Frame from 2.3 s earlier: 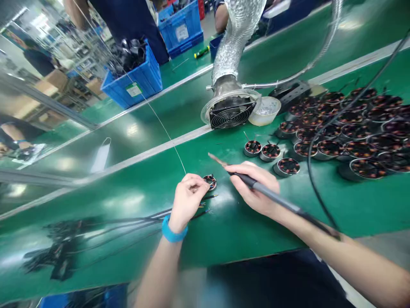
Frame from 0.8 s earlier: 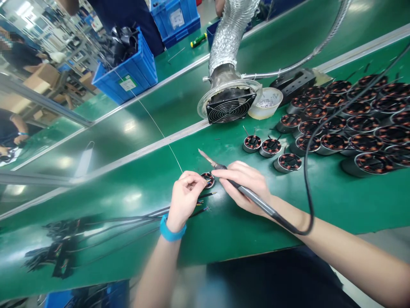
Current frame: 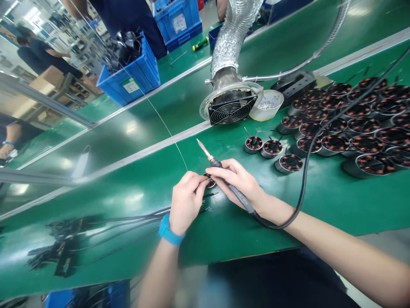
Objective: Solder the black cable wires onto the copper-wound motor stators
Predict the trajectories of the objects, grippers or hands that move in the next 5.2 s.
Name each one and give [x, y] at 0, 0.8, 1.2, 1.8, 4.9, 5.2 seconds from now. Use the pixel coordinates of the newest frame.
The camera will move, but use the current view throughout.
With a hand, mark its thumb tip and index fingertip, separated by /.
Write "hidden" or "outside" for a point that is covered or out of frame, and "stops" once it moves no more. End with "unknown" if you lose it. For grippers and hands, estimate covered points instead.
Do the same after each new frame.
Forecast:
grey soldering iron: [231, 185] [258, 178] [272, 183] [263, 188] hidden hidden
thin silver solder wire: [174, 141] [178, 136] [178, 137] [179, 139] [161, 136] [172, 151]
left hand: [207, 181]/[213, 183] [206, 174]/[208, 181] [206, 173]/[209, 179] [206, 173]/[212, 179] [197, 180]/[193, 179] [208, 181]/[202, 179]
right hand: [218, 180]/[206, 169] [230, 164]/[223, 159] [240, 173]/[232, 179] [233, 179]/[226, 184] unknown

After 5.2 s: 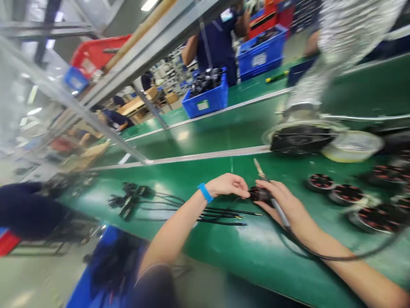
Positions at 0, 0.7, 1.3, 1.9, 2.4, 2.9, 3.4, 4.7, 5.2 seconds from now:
grey soldering iron: hidden [274, 202] [272, 205] [272, 206] [273, 205] [272, 205] [330, 232] [281, 207] [292, 206]
copper-wound motor stator: [258, 194] [258, 195] [255, 194] [252, 195] [252, 195] [253, 194] [229, 163] stops
copper-wound motor stator: [375, 219] [375, 219] [375, 219] [375, 219] [375, 219] [375, 219] [375, 219] [266, 199] [267, 198]
thin silver solder wire: [232, 161] [236, 144] [236, 146] [244, 150] [243, 150] [238, 151] [229, 134] [229, 144] [230, 144]
black cable with plug: [202, 214] [199, 216] [195, 213] hidden hidden hidden [201, 195] stops
left hand: [260, 198]/[251, 194] [259, 196]/[247, 197] [252, 197]/[248, 197] [247, 196]/[241, 203] [251, 195]/[244, 201] [255, 193]/[246, 196] [234, 158]/[228, 162] [267, 198]/[258, 207] [270, 197]/[265, 205]

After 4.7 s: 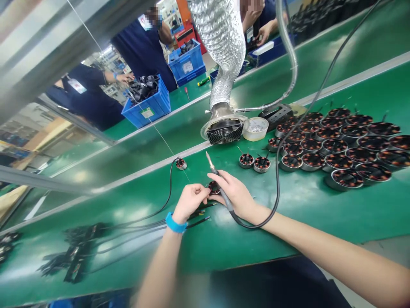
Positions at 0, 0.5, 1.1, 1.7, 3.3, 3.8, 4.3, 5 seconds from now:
grey soldering iron: [223, 192] [229, 188] [230, 185] [231, 186] [214, 191] hidden hidden [215, 194]
copper-wound motor stator: [215, 188] [215, 186] [215, 185] [215, 186] [203, 185] hidden hidden hidden
thin silver solder wire: [170, 150] [171, 150] [177, 146] [183, 145] hidden hidden hidden [171, 147]
left hand: [212, 188]/[208, 199] [213, 187]/[213, 194] [213, 178]/[212, 181] [223, 175]/[220, 185] [197, 191]/[197, 193] unknown
right hand: [212, 194]/[209, 175] [215, 192]/[214, 173] [216, 193]/[216, 170] [215, 193]/[218, 169] [199, 189]/[196, 176] unknown

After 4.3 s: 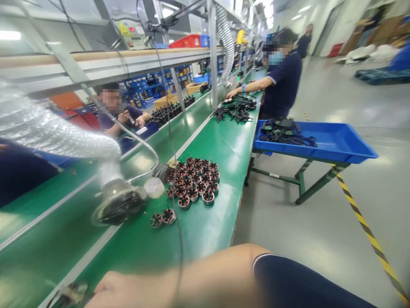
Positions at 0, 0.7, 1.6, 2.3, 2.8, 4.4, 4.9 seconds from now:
grey soldering iron: hidden [120, 307] [144, 270] [142, 283] [143, 283] [141, 277] [125, 292]
copper-wound motor stator: hidden hidden outside outside outside [115, 301] outside
thin silver solder wire: hidden [21, 292] [10, 305] [17, 304] [20, 301] [30, 283] [17, 290]
left hand: [148, 271]/[148, 260] outside outside outside outside [109, 305]/outside outside
right hand: outside outside [119, 289]/[117, 300] [115, 307]/outside [116, 306]/outside [115, 299]/[113, 266] outside/[89, 297]

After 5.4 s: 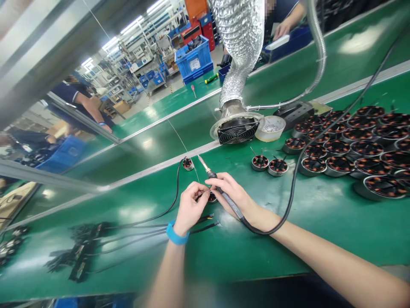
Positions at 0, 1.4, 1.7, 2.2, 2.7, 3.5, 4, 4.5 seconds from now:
grey soldering iron: [225, 195] [242, 195] [266, 200] [262, 201] [267, 197] [242, 196] [223, 201] [222, 201]
right hand: [217, 190]/[206, 182] [224, 185]/[219, 178] [241, 187]/[234, 195] [236, 190]/[228, 199] [240, 186]/[233, 194] [224, 186]/[216, 182] [214, 200]/[206, 191] [211, 196]/[209, 193]

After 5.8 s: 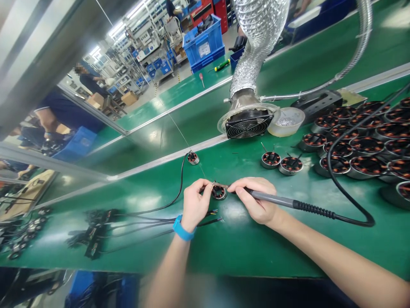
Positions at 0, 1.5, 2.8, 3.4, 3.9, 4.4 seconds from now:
grey soldering iron: [263, 196] [239, 190] [235, 183] stops
copper-wound motor stator: [218, 192] [219, 191] [226, 182] stops
black cable with plug: [159, 219] [159, 219] [188, 215] [190, 211] [191, 214] [189, 215]
left hand: [212, 184]/[215, 188] [211, 185]/[214, 189] [228, 179]/[220, 184] [233, 181]/[223, 185] [226, 184]/[218, 187] [221, 185]/[216, 186]
right hand: [237, 186]/[230, 193] [223, 193]/[220, 172] [229, 186]/[221, 170] stops

